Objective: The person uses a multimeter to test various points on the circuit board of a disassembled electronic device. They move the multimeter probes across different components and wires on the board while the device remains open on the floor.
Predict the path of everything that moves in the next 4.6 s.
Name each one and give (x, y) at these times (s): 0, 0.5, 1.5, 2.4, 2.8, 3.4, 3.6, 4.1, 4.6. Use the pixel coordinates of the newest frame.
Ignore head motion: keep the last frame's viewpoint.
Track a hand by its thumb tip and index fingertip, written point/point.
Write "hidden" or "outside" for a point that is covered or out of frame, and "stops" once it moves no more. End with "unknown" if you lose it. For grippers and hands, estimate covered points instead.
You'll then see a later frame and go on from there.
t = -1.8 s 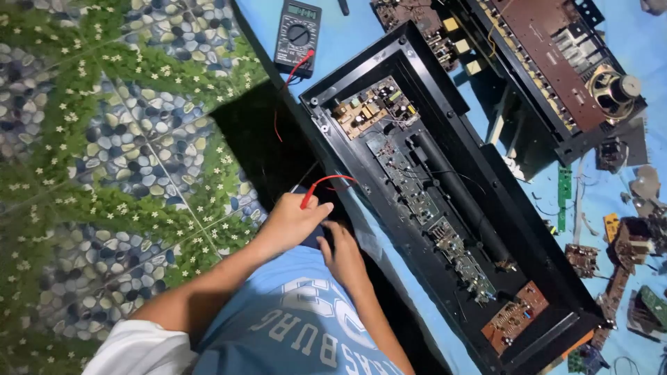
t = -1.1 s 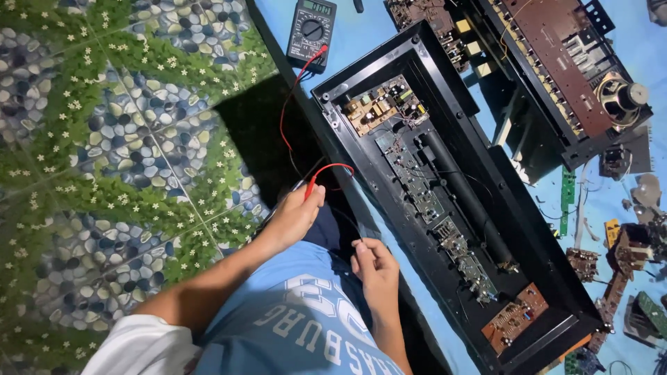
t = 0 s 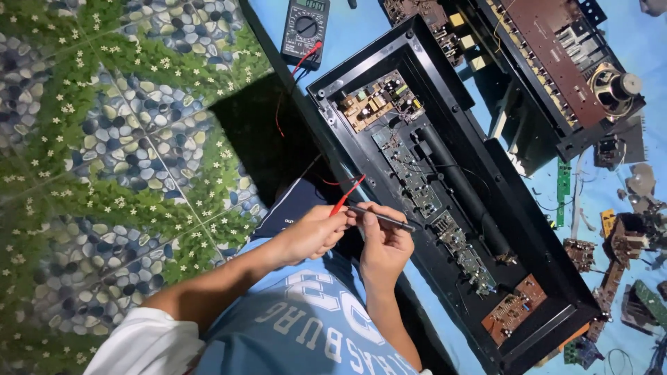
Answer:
red multimeter probe: (335, 211) (340, 216) (338, 222) (336, 228) (341, 227) (347, 223) stops
left hand: (349, 214)/(337, 227) (357, 218)/(338, 236) (352, 225)/(332, 251) (351, 230)/(339, 254) (354, 229)/(341, 253) (361, 222)/(341, 248) stops
right hand: (369, 214)/(372, 209) (377, 208)/(379, 204) (375, 212)/(376, 209) (368, 215)/(367, 212) (374, 216)/(372, 214) (388, 211)/(387, 209) stops

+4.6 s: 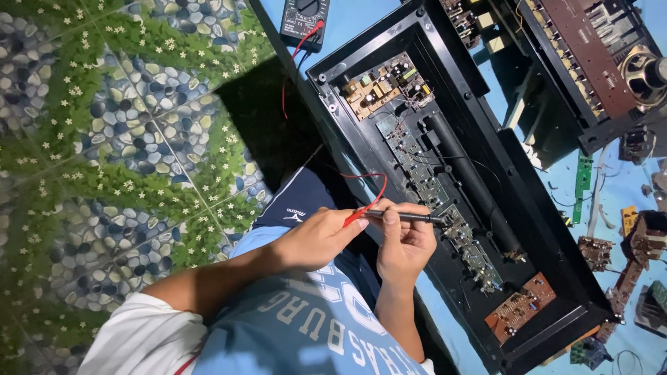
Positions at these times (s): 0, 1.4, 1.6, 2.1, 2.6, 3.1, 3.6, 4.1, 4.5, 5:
black multimeter probe: (401, 217) (402, 220) (403, 220) (404, 219) (415, 218) stops
left hand: (363, 220)/(346, 249) (362, 228)/(356, 242) (362, 231)/(357, 242) (364, 229)/(356, 240) (371, 218)/(360, 235) (376, 221)/(365, 243) stops
right hand: (393, 211)/(394, 210) (384, 218)/(385, 218) (383, 219)/(384, 218) (383, 220)/(384, 217) (407, 213)/(406, 212) (404, 211)/(405, 210) stops

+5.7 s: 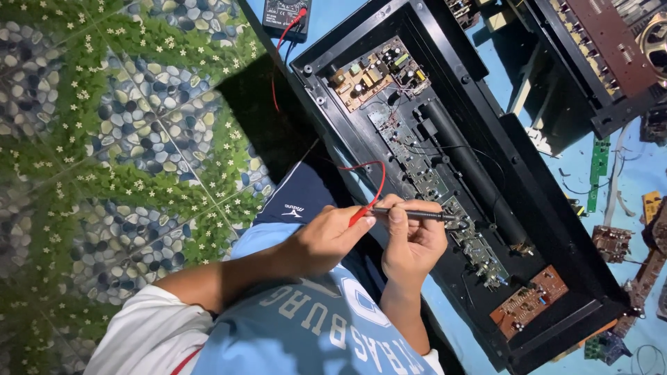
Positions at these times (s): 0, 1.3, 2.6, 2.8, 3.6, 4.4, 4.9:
left hand: (370, 230)/(370, 215) (366, 214)/(383, 187) (371, 209)/(385, 191) (365, 218)/(366, 203) (371, 214)/(384, 204) (369, 226)/(378, 200) (370, 225)/(375, 201)

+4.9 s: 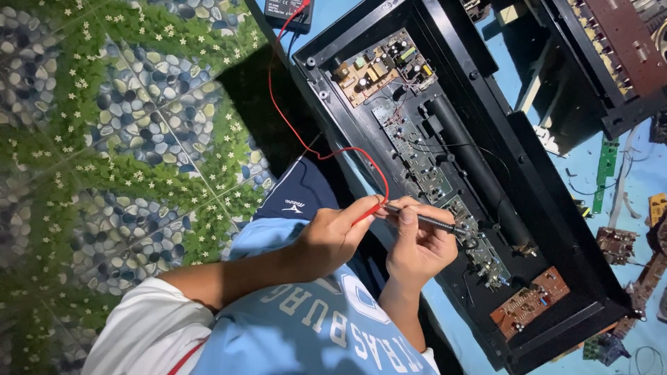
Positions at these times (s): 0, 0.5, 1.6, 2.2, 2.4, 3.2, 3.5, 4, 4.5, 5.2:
red multimeter probe: (364, 215) (363, 215) (363, 222) (358, 215) (346, 214) (320, 172) (326, 176) (296, 156) (310, 49) (346, 59)
black multimeter probe: (423, 219) (423, 219) (412, 219) (412, 210) (429, 210) (352, 209) (362, 204) (417, 204) (485, 100) (415, 91)
left hand: (373, 223)/(379, 199) (371, 222)/(376, 201) (364, 229)/(379, 215) (365, 217)/(376, 216) (359, 211)/(367, 211) (314, 176)/(338, 190) (338, 179)/(319, 191) (328, 144)/(321, 174) (341, 18)/(355, 60) (392, 46)/(366, 76)
right hand: (409, 206)/(410, 210) (406, 208)/(408, 210) (387, 211)/(388, 215) (389, 200)/(390, 203) (413, 198)/(409, 203) (331, 209)/(320, 205) (337, 211)/(335, 202) (392, 200)/(372, 199) (470, 89)/(462, 91) (383, 87)/(377, 83)

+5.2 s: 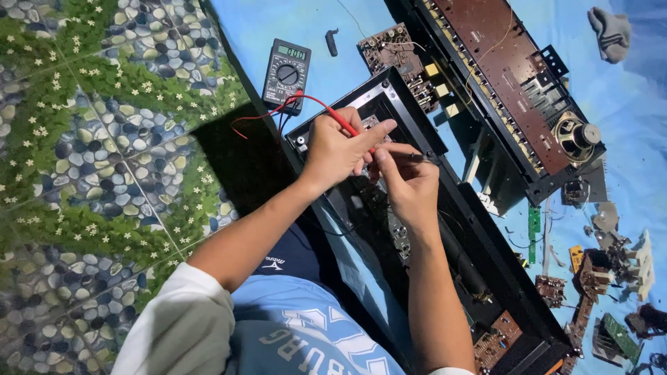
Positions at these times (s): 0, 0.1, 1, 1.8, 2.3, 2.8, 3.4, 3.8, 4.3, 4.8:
red multimeter probe: (349, 129) (349, 129) (351, 103) (355, 120) (356, 122) (352, 125) stops
black multimeter probe: (402, 156) (408, 158) (424, 126) (413, 129) (406, 131) (444, 219) (431, 160) (424, 129) (412, 125) (405, 130)
left hand: (387, 124)/(363, 143) (388, 124)/(362, 145) (364, 85)/(357, 114) (371, 111)/(363, 130) (371, 112)/(364, 131) (368, 116)/(361, 136) (368, 111)/(360, 133) (368, 106)/(355, 126) (367, 108)/(355, 126) (367, 112)/(356, 130)
right hand: (377, 152)/(372, 148) (376, 157)/(375, 152) (405, 123)/(404, 128) (397, 128)/(398, 129) (389, 131)/(397, 142) (441, 236)/(446, 244) (568, 167)/(568, 149) (420, 129)/(420, 125) (401, 125)/(402, 121) (394, 131)/(394, 125)

